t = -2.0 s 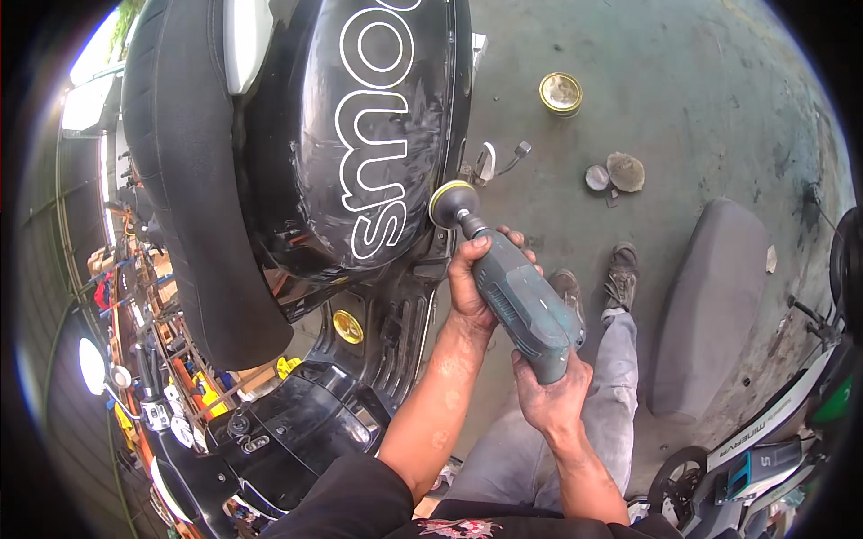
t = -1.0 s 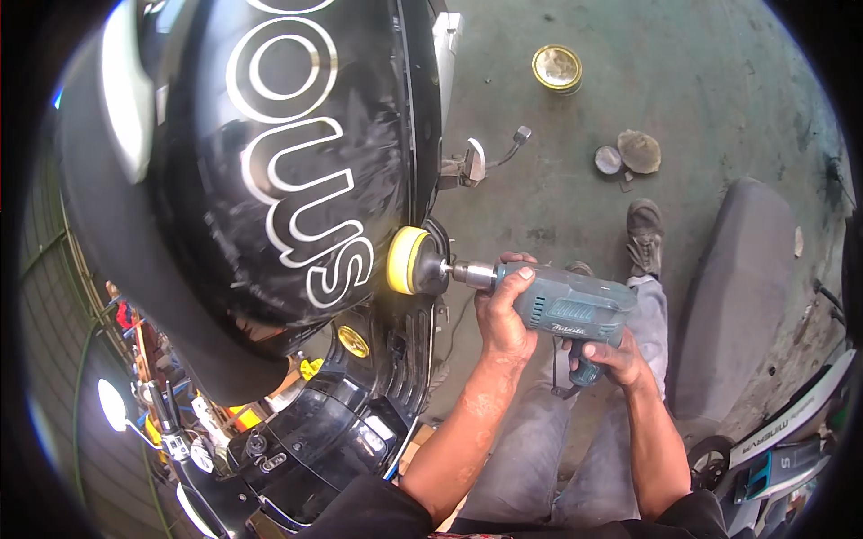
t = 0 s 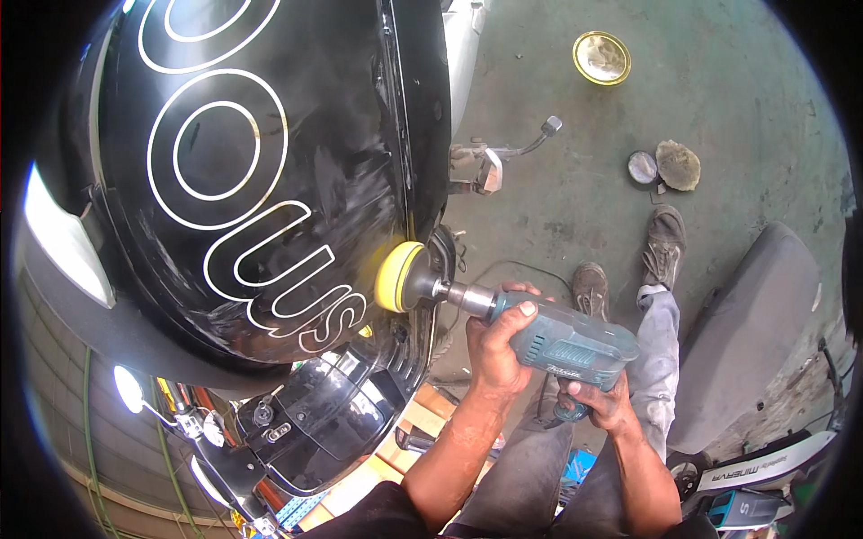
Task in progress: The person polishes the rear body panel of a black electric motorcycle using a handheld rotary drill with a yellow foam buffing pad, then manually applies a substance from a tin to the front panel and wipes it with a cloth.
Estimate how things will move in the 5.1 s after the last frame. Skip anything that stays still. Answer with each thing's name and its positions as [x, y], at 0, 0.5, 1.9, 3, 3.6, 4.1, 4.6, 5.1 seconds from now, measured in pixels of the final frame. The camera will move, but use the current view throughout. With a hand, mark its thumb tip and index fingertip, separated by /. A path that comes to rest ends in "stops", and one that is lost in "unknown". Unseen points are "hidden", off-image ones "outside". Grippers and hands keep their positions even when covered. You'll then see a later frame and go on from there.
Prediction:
teal Makita drill with yellow buffing pad: [550, 336] [560, 315] [631, 189] [654, 46] [655, 81] [648, 97] [648, 40] [636, 85]
left hand: [527, 308]/[522, 286] [533, 284]/[525, 262] [577, 108]/[563, 106] outside/[570, 7] [574, 11]/[572, 49] [573, 32]/[570, 68] outside/[559, 9] [564, 19]/[558, 55]
right hand: [569, 384]/[570, 360] [581, 369]/[574, 344] [680, 280]/[659, 254] [731, 126]/[699, 124] [736, 157]/[697, 158] [726, 173]/[684, 177] [736, 112]/[697, 113] [705, 149]/[664, 151]

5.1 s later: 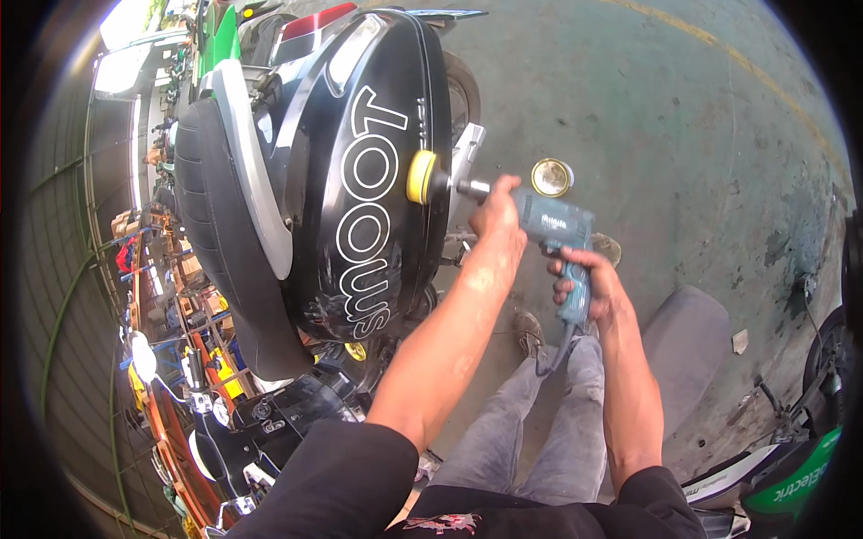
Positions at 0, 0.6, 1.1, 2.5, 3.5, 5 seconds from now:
teal Makita drill with yellow buffing pad: [539, 217] [540, 220] [517, 265] [504, 282] [509, 295] [478, 184]
left hand: [509, 180]/[507, 194] [514, 177]/[518, 186] [491, 225]/[498, 230] [473, 233]/[482, 235] [485, 252]/[490, 254] [433, 125]/[449, 130]
right hand: [566, 249]/[548, 251] [559, 260]/[557, 260] [542, 303]/[543, 300] [525, 330]/[526, 321] [524, 339]/[524, 332] [508, 257]/[511, 253]

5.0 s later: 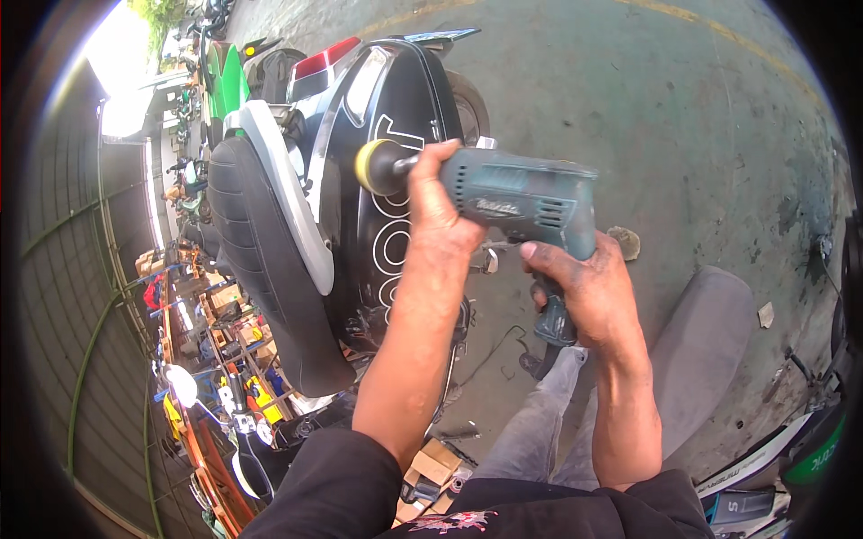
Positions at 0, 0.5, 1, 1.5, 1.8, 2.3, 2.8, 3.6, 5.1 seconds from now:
teal Makita drill with yellow buffing pad: [496, 189] [537, 165] [518, 118] [473, 104] [518, 164] [543, 213] [493, 234] [507, 318] [468, 375]
left hand: [449, 141]/[465, 143] [495, 127]/[513, 134] [477, 84]/[496, 87] [418, 74]/[446, 74] [470, 127]/[491, 131] [513, 175]/[522, 180] [446, 176]/[469, 175] [476, 272]/[483, 268] [433, 335]/[447, 326]
right hand: [530, 249]/[532, 247] [574, 202]/[572, 209] [560, 149]/[564, 166] [527, 144]/[536, 165] [560, 210]/[562, 216] [572, 254]/[574, 254] [524, 305]/[530, 293] [529, 368]/[532, 356] [487, 421]/[500, 407]

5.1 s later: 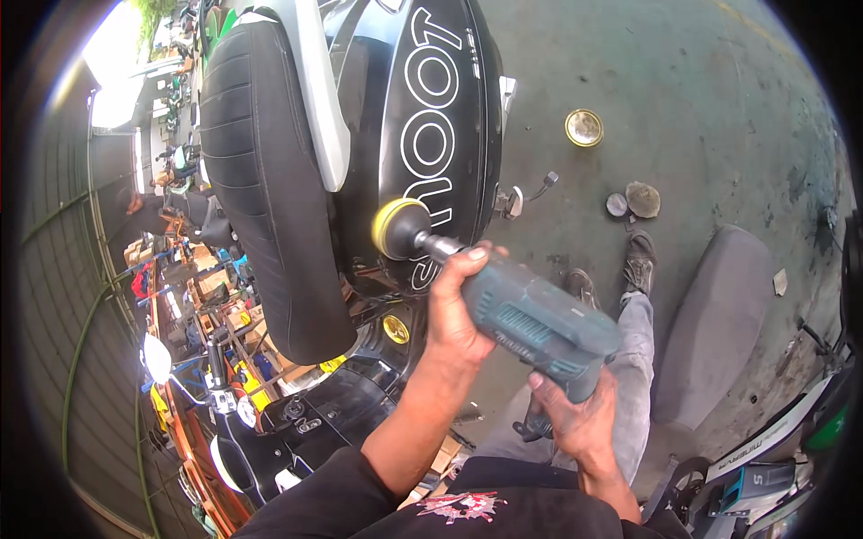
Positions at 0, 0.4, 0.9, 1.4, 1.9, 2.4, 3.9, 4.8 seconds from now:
teal Makita drill with yellow buffing pad: [518, 309] [564, 264] [506, 314] [560, 270] [567, 216] [578, 221] [560, 285] [522, 330]
left hand: [476, 251]/[489, 244] [541, 220]/[547, 225] [451, 256]/[467, 246] [532, 218]/[541, 221] [514, 154]/[528, 157] [547, 172]/[558, 176] [541, 243]/[544, 244] [491, 282]/[500, 278]
right hand: [541, 372]/[553, 355] [582, 308]/[584, 300] [529, 389]/[547, 361] [580, 324]/[584, 312] [601, 279]/[598, 270] [607, 273]/[605, 268] [576, 332]/[574, 321] [529, 393]/[534, 383]

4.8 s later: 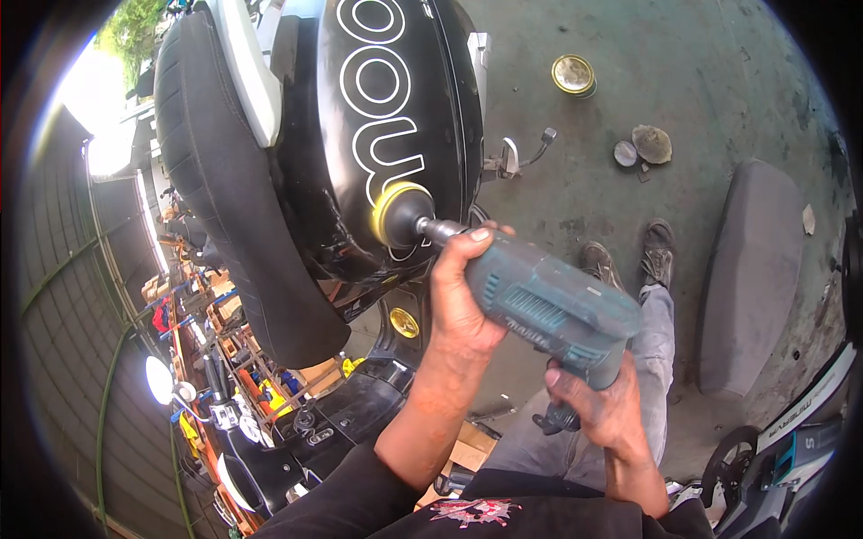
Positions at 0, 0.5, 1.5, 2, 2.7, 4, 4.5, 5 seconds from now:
teal Makita drill with yellow buffing pad: [529, 291] [568, 249] [545, 304] [512, 340] [415, 339] [382, 364] [294, 62] outside
left hand: [476, 232]/[490, 228] [535, 205]/[539, 208] [518, 260]/[519, 253] [480, 309]/[488, 293] [315, 245]/[371, 218] [331, 306]/[358, 274] [262, 94]/[295, 41] outside
right hand: [550, 376]/[556, 362] [594, 299]/[590, 292] [561, 353]/[562, 350] [533, 389]/[537, 371] [451, 452]/[470, 418] [431, 477]/[445, 452] [320, 167]/[480, 76] unknown

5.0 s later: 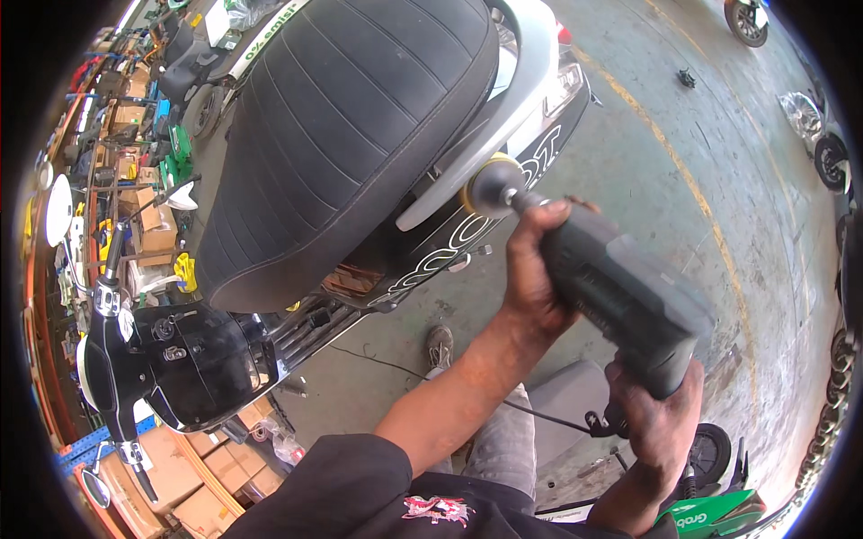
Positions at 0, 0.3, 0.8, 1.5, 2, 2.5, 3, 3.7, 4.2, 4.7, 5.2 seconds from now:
teal Makita drill with yellow buffing pad: [604, 276] [601, 279] [479, 364] [394, 396] [354, 391] [384, 368] [421, 356] [495, 329] [557, 277] [456, 336] [399, 417]
left hand: [555, 203]/[583, 206] [557, 214]/[582, 221] [441, 326]/[456, 317] [366, 374]/[392, 356] [336, 377]/[349, 364] [372, 360]/[384, 346] [415, 349]/[428, 334] [492, 296]/[497, 289] [560, 234]/[557, 233] [450, 301]/[449, 300] [387, 388]/[397, 394]
right hand: [620, 372]/[625, 366] [630, 356]/[632, 355] [505, 416]/[506, 402] [396, 444]/[409, 431] [364, 425]/[380, 410] [388, 401]/[402, 384] [417, 386]/[425, 376] [486, 368]/[484, 363] [552, 320]/[546, 313] [461, 372]/[458, 363] [408, 445]/[410, 441]

